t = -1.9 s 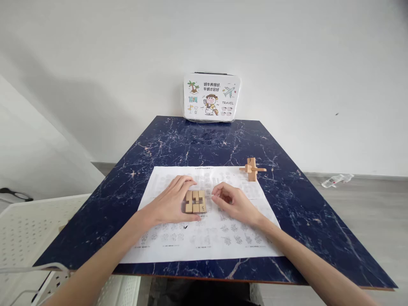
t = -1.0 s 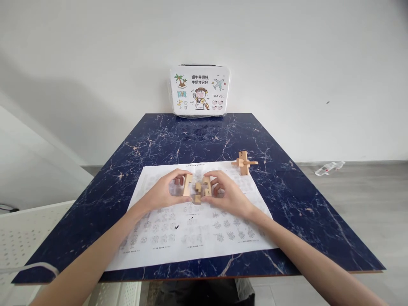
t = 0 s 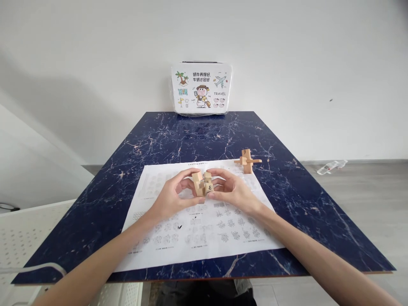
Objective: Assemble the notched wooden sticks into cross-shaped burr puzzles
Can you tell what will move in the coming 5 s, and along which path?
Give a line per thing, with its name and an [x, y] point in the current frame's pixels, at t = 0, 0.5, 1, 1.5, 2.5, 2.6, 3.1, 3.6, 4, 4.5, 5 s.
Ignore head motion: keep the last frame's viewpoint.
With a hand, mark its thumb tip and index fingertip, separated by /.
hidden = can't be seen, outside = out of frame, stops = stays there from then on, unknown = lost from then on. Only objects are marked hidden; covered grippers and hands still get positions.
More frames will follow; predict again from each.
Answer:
pale notched wooden block marked 2: [198, 184] [198, 186] [199, 187] [177, 163] [191, 185] hidden hidden hidden hidden hidden hidden
pale notched wooden block: [200, 193] [200, 193] [200, 193] [200, 193] [200, 193] [200, 193] [200, 193] [208, 185] [204, 190] [201, 201] [202, 191]
pale notched wooden block marked 3: [208, 183] [206, 188] [210, 190] [212, 183] [204, 186] [204, 188] [186, 171] [195, 173] [199, 174] [193, 185] [198, 174]
left hand: [206, 201]/[200, 171] [204, 200]/[202, 171] [205, 203]/[203, 174] [170, 160]/[182, 161] [188, 180]/[193, 174] [194, 187]/[201, 188] [192, 177]/[197, 179] [198, 182]/[201, 178] [199, 184]/[203, 186] [201, 186]/[202, 191] [205, 200]/[208, 204]
right hand: [207, 196]/[206, 174] [208, 200]/[203, 176] [212, 196]/[204, 176] [208, 190]/[210, 173] [205, 200]/[208, 173] [204, 203]/[207, 176] [200, 208]/[198, 178] [205, 194]/[206, 174] [203, 205]/[206, 173] [202, 216]/[200, 185] [202, 206]/[203, 179]

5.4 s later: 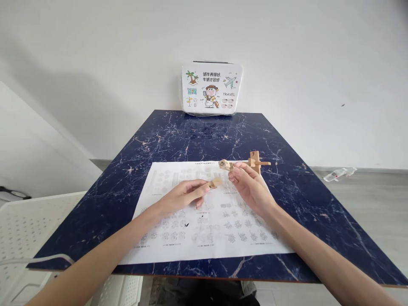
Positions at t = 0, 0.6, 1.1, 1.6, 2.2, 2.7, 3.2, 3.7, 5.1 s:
pale notched wooden block marked 2: hidden hidden hidden hidden hidden hidden [200, 184] hidden [222, 180]
pale notched wooden block: [215, 182] [209, 188] [209, 185] [209, 192] [209, 191] [210, 194] [189, 167] [198, 177] [205, 180]
pale notched wooden block marked 3: [226, 166] [215, 191] [216, 176] [210, 183] [209, 184] [209, 186] [187, 162] [197, 172] [202, 173]
left hand: [211, 190]/[216, 192] [204, 178]/[214, 183] [212, 192]/[220, 181] [215, 203]/[213, 178] [216, 206]/[214, 180] [216, 207]/[216, 180] [198, 170]/[191, 159] [207, 179]/[204, 172] [211, 194]/[206, 166]
right hand: [235, 169]/[231, 168] [221, 188]/[217, 181] [223, 181]/[224, 175] [217, 190]/[218, 181] [216, 190]/[219, 183] [216, 189]/[217, 184] [216, 185]/[216, 180] [211, 199]/[205, 189] [226, 176]/[227, 180]

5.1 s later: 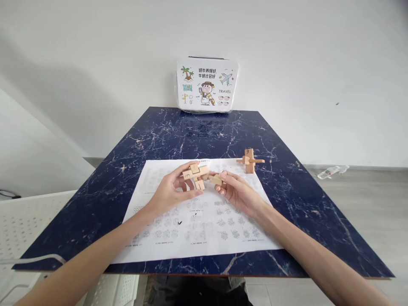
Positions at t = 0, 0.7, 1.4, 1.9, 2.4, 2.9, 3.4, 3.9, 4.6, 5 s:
pale notched wooden block marked 2: [215, 179] [211, 186] [209, 191] [207, 192] [208, 192] [206, 188] [206, 192] [206, 194] [207, 195] [206, 192]
pale notched wooden block: [198, 179] [203, 187] [204, 192] [204, 194] [204, 195] [207, 199] [204, 197] stops
pale notched wooden block marked 3: [196, 173] [201, 180] [202, 185] [202, 186] [202, 188] [204, 190] [200, 187] [200, 194] stops
left hand: [204, 194]/[200, 165] [208, 201]/[206, 171] [208, 206]/[207, 176] [208, 206]/[207, 176] [207, 207]/[207, 178] [210, 209]/[212, 180] [208, 209]/[210, 178] [207, 208]/[211, 179] [208, 209]/[212, 180] [208, 208]/[207, 180]
right hand: [219, 175]/[221, 179] [215, 186]/[214, 180] [209, 188]/[215, 186] [209, 190]/[217, 187] [211, 185]/[214, 186] [205, 194]/[213, 185] [209, 187]/[206, 188] [209, 186]/[213, 200] [210, 185]/[216, 201] [209, 186]/[208, 198]

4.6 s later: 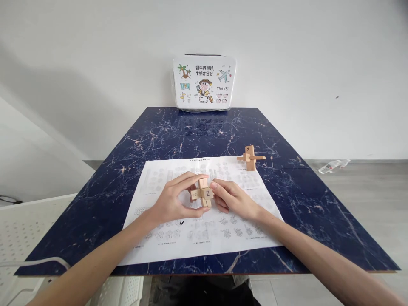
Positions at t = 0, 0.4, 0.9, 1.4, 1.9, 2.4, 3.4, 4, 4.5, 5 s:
pale notched wooden block marked 2: [207, 194] [206, 190] [205, 188] [207, 190] [206, 186] [205, 186] [217, 180] stops
pale notched wooden block: [205, 196] [203, 195] [204, 195] [204, 196] [206, 197] [206, 197] [199, 189] [201, 189] [198, 186] [197, 186]
pale notched wooden block marked 3: [200, 195] [198, 193] [200, 186] [200, 186] [202, 188] [202, 188] [198, 185] [200, 185] [222, 171] [224, 177]
left hand: [208, 208]/[212, 179] [208, 206]/[207, 179] [209, 205]/[210, 178] [209, 205]/[209, 178] [211, 208]/[210, 180] [210, 208]/[211, 180] [206, 199]/[205, 174] [205, 198]/[205, 179] [206, 198]/[201, 180] [205, 197]/[203, 177]
right hand: [210, 184]/[217, 200] [209, 185]/[208, 196] [210, 186]/[206, 184] [211, 184]/[204, 182] [207, 188]/[204, 183] [208, 188]/[203, 183] [214, 183]/[208, 175] [211, 186]/[207, 181] [235, 162]/[230, 169] [225, 171]/[225, 170]

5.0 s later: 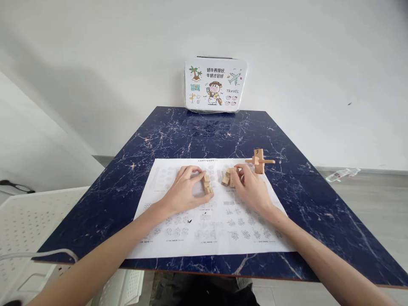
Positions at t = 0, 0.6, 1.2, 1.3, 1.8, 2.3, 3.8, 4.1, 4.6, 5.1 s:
pale notched wooden block marked 2: [226, 180] [214, 182] [204, 184] [203, 184] [200, 180] [172, 162] [166, 161] stops
pale notched wooden block: [207, 184] [208, 182] [198, 185] [197, 185] [194, 181] [168, 164] [162, 159] stops
pale notched wooden block marked 3: [233, 177] [216, 174] [211, 182] [210, 183] [206, 177] [176, 161] [171, 162] stops
flat brown slotted wooden slat: [259, 162] [259, 162] [259, 162] [259, 162] [259, 162] [259, 162] [235, 159] [210, 186] [209, 184] [209, 183]
flat brown slotted wooden slat: [261, 162] [261, 162] [261, 162] [261, 162] [261, 162] [261, 162] [234, 161] [214, 187] [207, 182] [208, 180]
flat brown wooden slat with side notch: [258, 159] [258, 159] [258, 159] [258, 159] [258, 159] [258, 159] [235, 157] [212, 189] [208, 186] [209, 188]
left hand: [213, 196]/[211, 177] [213, 195]/[211, 172] [214, 196]/[209, 175] [213, 196]/[209, 175] [209, 188]/[202, 172] [182, 166]/[171, 160] [196, 175]/[195, 169] [213, 214]/[214, 170] [212, 206]/[209, 172] [213, 210]/[210, 175]
right hand: [234, 172]/[233, 171] [222, 181]/[216, 171] [219, 193]/[210, 175] [220, 192]/[209, 176] [222, 191]/[210, 175] [221, 187]/[213, 178] [233, 169]/[233, 176] [218, 195]/[222, 204] [216, 189]/[215, 182] [217, 188]/[216, 183]

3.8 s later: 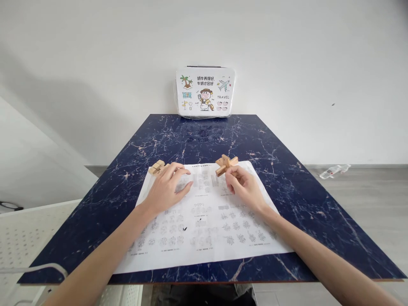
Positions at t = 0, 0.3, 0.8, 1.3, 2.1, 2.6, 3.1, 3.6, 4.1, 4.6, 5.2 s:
flat brown slotted wooden slat: [227, 165] [203, 194] [203, 191] [202, 190] [202, 190] [214, 171] [210, 182] stops
flat brown slotted wooden slat: [226, 167] [207, 194] [201, 189] [202, 187] [203, 188] [204, 186] [201, 188] [203, 193] [210, 185] stops
flat brown wooden slat with side notch: [226, 162] [205, 196] [202, 193] [202, 195] [203, 197] [200, 194] [200, 194] [203, 198] [206, 205] [203, 202] [199, 204]
left hand: [191, 182]/[190, 176] [209, 221]/[208, 176] [207, 213]/[203, 178] [209, 216]/[204, 182] [210, 218]/[204, 182] [207, 214]/[203, 178] [208, 213]/[205, 175] [211, 220]/[210, 181] [215, 227]/[213, 185] [207, 189]/[210, 196] [209, 188]/[212, 195]
right hand: [226, 174]/[227, 181] [212, 202]/[217, 211] [211, 195]/[209, 188] [212, 194]/[211, 189] [214, 193]/[215, 188] [225, 174]/[227, 172] [221, 182]/[219, 177] [215, 192]/[214, 192] [217, 187]/[219, 190] [220, 189]/[218, 190] [217, 192]/[205, 183]

